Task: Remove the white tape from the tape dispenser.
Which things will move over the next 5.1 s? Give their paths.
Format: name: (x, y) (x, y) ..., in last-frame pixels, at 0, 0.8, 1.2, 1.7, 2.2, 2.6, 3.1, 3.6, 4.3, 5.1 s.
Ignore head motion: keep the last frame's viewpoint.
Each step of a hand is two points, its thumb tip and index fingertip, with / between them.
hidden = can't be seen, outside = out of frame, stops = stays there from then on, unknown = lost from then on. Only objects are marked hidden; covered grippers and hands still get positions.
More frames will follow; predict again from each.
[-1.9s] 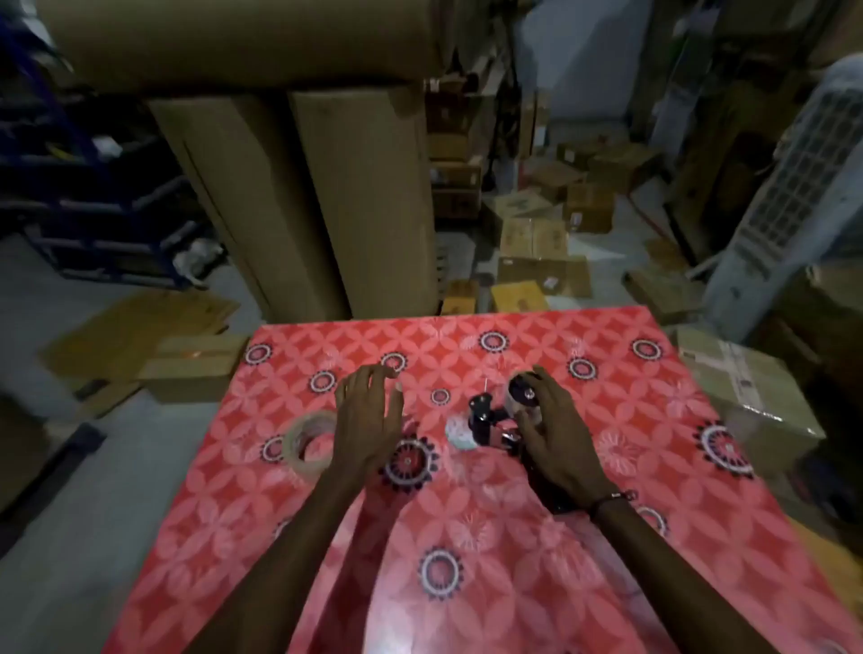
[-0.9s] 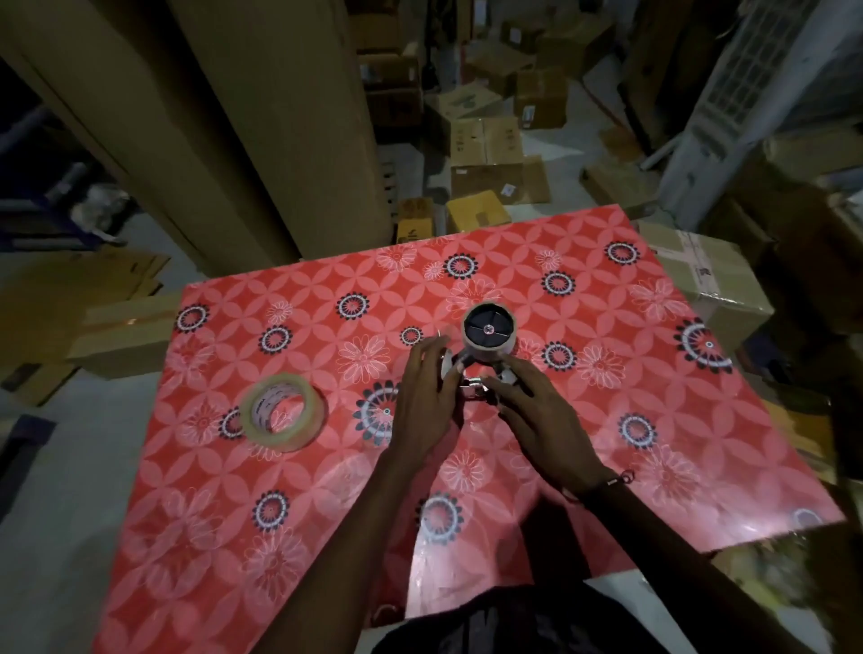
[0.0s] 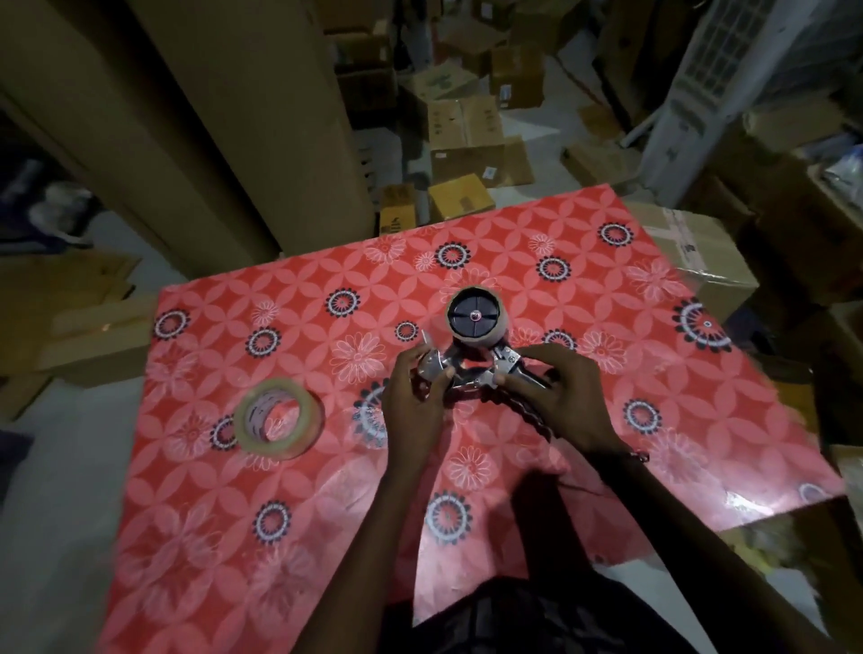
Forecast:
black tape dispenser: (488, 368) (486, 374) (464, 374) (445, 384) (455, 351) (445, 356) (457, 360) (466, 361) (464, 348) (455, 377)
white tape roll: (476, 317) (457, 319) (423, 327) (410, 341) (393, 329) (406, 307) (426, 299) (432, 313) (432, 305) (440, 326)
left hand: (447, 373)/(432, 353) (438, 389)/(419, 372) (412, 344)/(379, 315) (395, 350)/(377, 333) (387, 356)/(358, 335) (389, 334)/(363, 299) (402, 328)/(386, 284) (392, 330)/(381, 293) (406, 354)/(379, 304) (407, 399)/(386, 348)
right hand: (503, 372)/(510, 357) (483, 388)/(496, 357) (460, 396)/(476, 344) (448, 395)/(463, 361) (463, 376)/(460, 320) (460, 372)/(461, 314) (485, 339)/(485, 337) (491, 334)/(488, 338) (486, 337)/(487, 319) (468, 393)/(482, 370)

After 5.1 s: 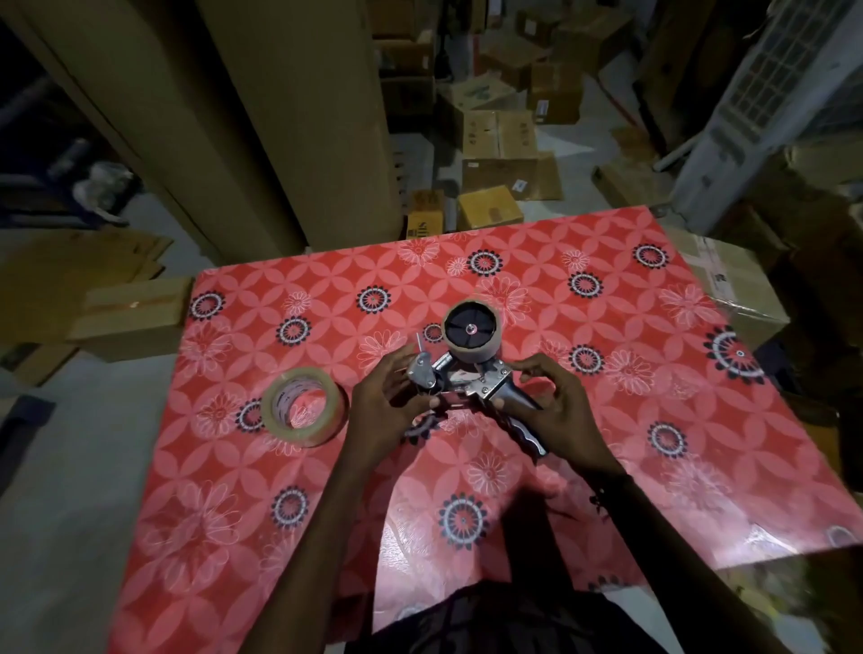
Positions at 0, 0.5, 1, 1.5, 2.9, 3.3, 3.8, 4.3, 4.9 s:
black tape dispenser: (483, 383) (485, 402) (499, 420) (495, 424) (497, 431) (499, 429) (499, 439) stops
white tape roll: (472, 332) (471, 352) (477, 372) (474, 371) (467, 381) (467, 380) (468, 387) stops
left hand: (434, 400)/(417, 348) (443, 421)/(423, 373) (459, 432)/(420, 385) (450, 360)/(446, 342) (459, 364)/(449, 355) (460, 362)/(452, 353) (448, 378)/(443, 358) (451, 387)/(444, 368) (471, 386)/(451, 367)
right hand: (495, 400)/(511, 378) (507, 421)/(517, 396) (522, 413)/(530, 391) (491, 369)/(499, 352) (480, 365)/(484, 361) (476, 362)/(485, 358) (482, 377)/(487, 369) (488, 381)/(492, 370) (495, 387)/(505, 373)

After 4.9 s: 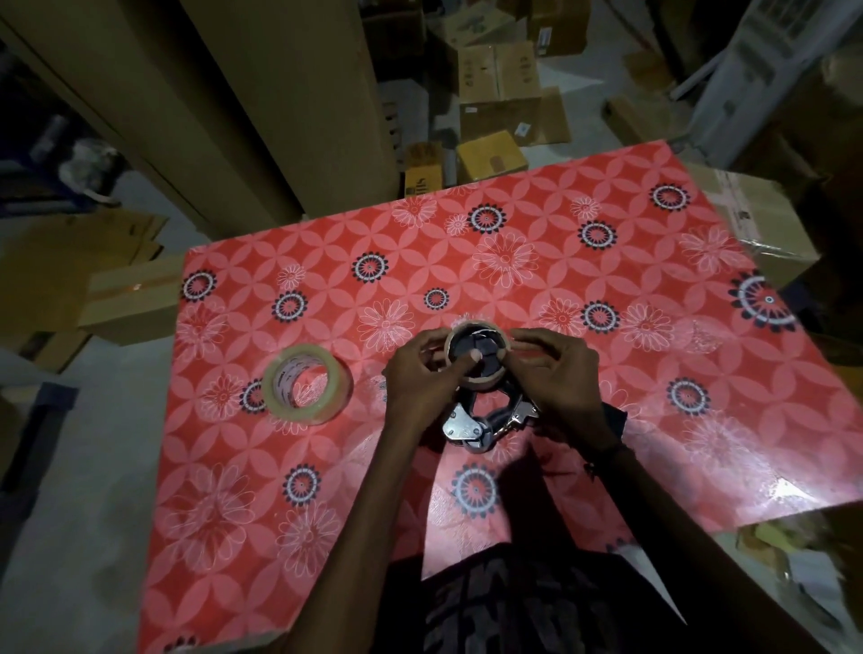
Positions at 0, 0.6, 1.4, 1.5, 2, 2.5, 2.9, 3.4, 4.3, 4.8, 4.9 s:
left hand: (476, 355)/(454, 335) (513, 379)/(472, 324) (522, 366)/(470, 323) (521, 365)/(471, 324) (526, 364)/(476, 327) (510, 374)/(474, 319) (511, 375)/(476, 324) (513, 371)/(471, 324) (523, 360)/(459, 346) (529, 359)/(476, 335) (528, 360)/(477, 334)
right hand: (502, 354)/(512, 338) (531, 410)/(540, 368) (532, 410)/(542, 375) (530, 411)/(543, 374) (527, 406)/(542, 373) stops

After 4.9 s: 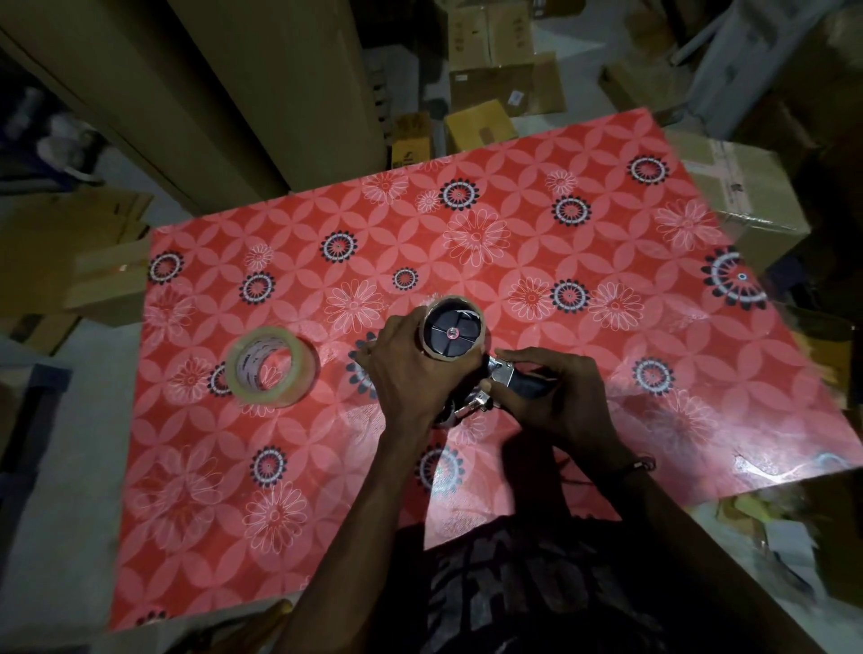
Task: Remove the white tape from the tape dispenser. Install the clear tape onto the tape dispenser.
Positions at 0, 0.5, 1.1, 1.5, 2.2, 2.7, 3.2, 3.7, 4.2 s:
white tape roll: (452, 330) (450, 330) (450, 327) (433, 290) (454, 331) (500, 297) (434, 276) (287, 296) (190, 298)
left hand: (487, 340)/(440, 314) (484, 338)/(440, 314) (482, 337)/(438, 313) (457, 305)/(413, 271) (466, 334)/(416, 313) (470, 317)/(438, 298) (415, 287)/(413, 300) (293, 301)/(281, 276) (196, 311)/(190, 278)
right hand: (486, 381)/(501, 352) (486, 383)/(501, 352) (488, 379)/(503, 350) (489, 381)/(505, 349) (501, 344)/(500, 291) (533, 282)/(510, 260) (457, 243)/(445, 222) (341, 263)/(344, 232) (256, 331)/(274, 233)

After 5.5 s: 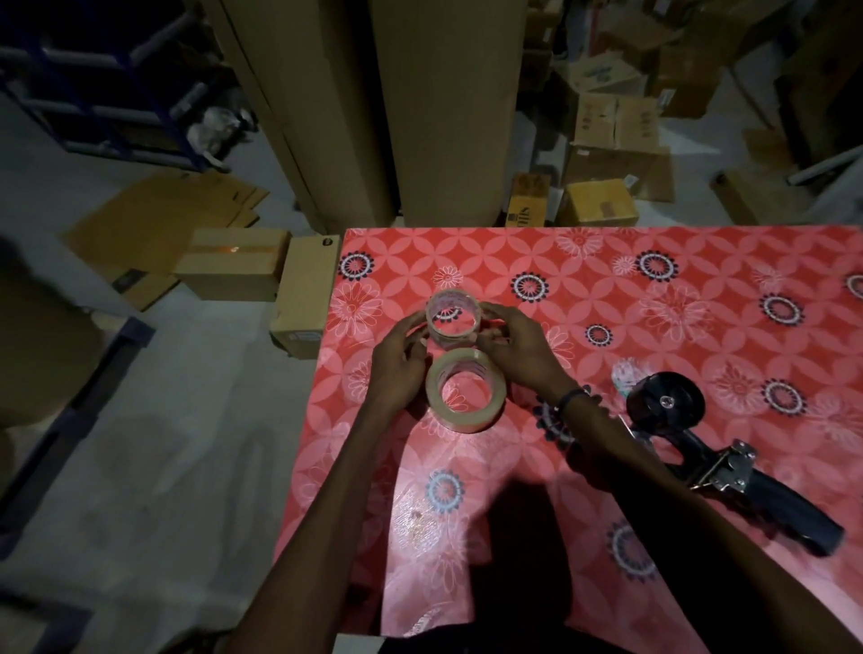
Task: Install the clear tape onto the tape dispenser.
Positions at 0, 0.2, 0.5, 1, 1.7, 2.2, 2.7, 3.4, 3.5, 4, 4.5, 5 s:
clear tape roll: (465, 390) (465, 390) (465, 390) (464, 390) (504, 348) (512, 333) (511, 333) (514, 332) (519, 330) (513, 332) stops
left hand: (418, 341)/(422, 314) (404, 348)/(413, 330) (419, 402)/(421, 372) (460, 429)/(460, 410) (477, 372)/(483, 348) (482, 359)/(485, 324) (485, 358)/(476, 299) (504, 351)/(490, 290) (505, 356)/(493, 296) (501, 366)/(482, 288) (494, 360)/(478, 294) (505, 357)/(485, 303)
right hand: (478, 337)/(476, 309) (494, 353)/(494, 317) (501, 413)/(505, 351) (484, 431)/(494, 364) (524, 328)/(514, 305) (533, 319)/(530, 279) (540, 299)/(523, 286) (549, 294)/(508, 308) (557, 294)/(513, 310) (541, 294)/(505, 334) (549, 317)/(532, 297) (541, 342)/(549, 273)

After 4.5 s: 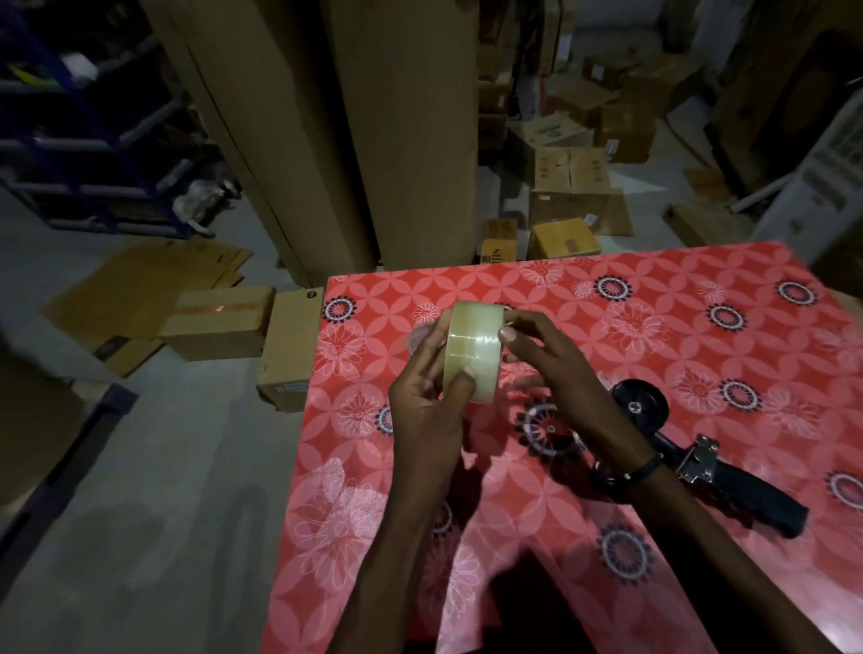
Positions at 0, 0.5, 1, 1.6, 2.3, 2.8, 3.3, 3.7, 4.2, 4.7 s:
clear tape roll: (473, 351) (475, 349) (476, 347) (472, 344) (466, 350) (464, 350) (470, 350) (505, 331) (538, 350) (639, 364)
left hand: (466, 374)/(446, 315) (474, 367)/(452, 322) (470, 379)/(452, 322) (464, 359)/(441, 307) (455, 366)/(438, 309) (452, 374)/(439, 316) (455, 376)/(445, 314) (458, 366)/(441, 348) (481, 364)/(487, 359) (570, 364)/(574, 359)
right hand: (507, 329)/(494, 316) (503, 350)/(505, 293) (503, 342)/(504, 288) (493, 353)/(503, 286) (485, 352)/(494, 295) (481, 346)/(483, 312) (491, 337)/(489, 304) (508, 349)/(529, 303) (522, 392)/(561, 322) (612, 396)/(653, 327)

